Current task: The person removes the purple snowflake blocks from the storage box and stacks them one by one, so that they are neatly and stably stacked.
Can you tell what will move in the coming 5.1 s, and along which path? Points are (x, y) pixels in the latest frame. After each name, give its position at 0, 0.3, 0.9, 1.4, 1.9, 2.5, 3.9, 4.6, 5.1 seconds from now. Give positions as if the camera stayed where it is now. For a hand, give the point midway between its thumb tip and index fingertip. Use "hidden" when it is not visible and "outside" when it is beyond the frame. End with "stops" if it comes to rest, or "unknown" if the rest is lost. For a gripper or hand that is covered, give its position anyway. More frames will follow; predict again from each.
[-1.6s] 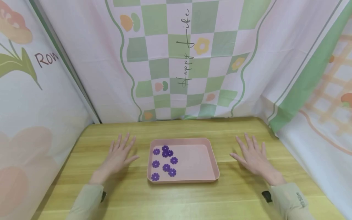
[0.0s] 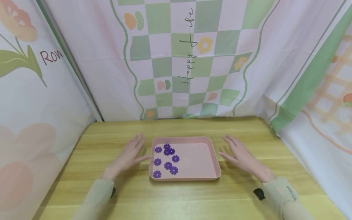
left hand: (155, 146) (157, 147) (161, 150) stops
right hand: (229, 145) (227, 145) (224, 145) (218, 146) (213, 148) (205, 146) (188, 151) (185, 155) (184, 155)

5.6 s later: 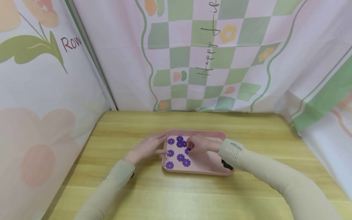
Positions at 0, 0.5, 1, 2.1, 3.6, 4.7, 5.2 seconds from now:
purple snowflake block: (188, 151) (188, 151) (188, 151) (188, 152) (204, 147) (225, 144) (234, 144)
right hand: (196, 151) (195, 151) (195, 151) (197, 152) (212, 149) (234, 147) (244, 147)

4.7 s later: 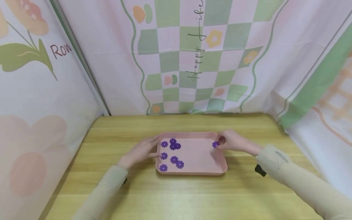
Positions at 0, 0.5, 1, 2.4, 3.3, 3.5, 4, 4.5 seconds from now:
purple snowflake block: (216, 144) (225, 144) (231, 145) (235, 152) stops
right hand: (224, 146) (233, 146) (239, 148) (243, 154) (243, 154) (243, 155) (244, 154) (241, 148)

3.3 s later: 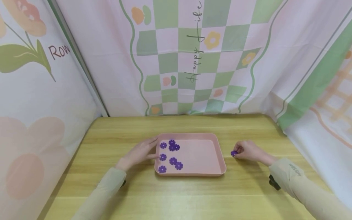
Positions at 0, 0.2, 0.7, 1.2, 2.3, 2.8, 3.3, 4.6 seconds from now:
right hand: (242, 155) (242, 155) (242, 155) (239, 149) (222, 148) (215, 150) (209, 153) (192, 164)

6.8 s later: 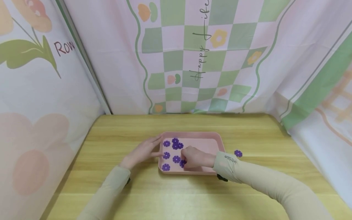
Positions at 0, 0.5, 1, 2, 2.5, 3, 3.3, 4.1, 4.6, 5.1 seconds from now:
purple snowflake block: (183, 163) (184, 162) (189, 159) (210, 146) (221, 145) (232, 145) (236, 147) (238, 152) stops
right hand: (192, 165) (192, 165) (199, 161) (219, 148) (230, 147) (240, 148) (245, 150) (248, 155) stops

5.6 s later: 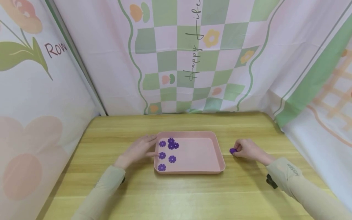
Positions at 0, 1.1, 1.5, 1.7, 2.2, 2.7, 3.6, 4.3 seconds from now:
right hand: (242, 153) (228, 142) (217, 141) (212, 142) (200, 143) (191, 143) (184, 147) (183, 146)

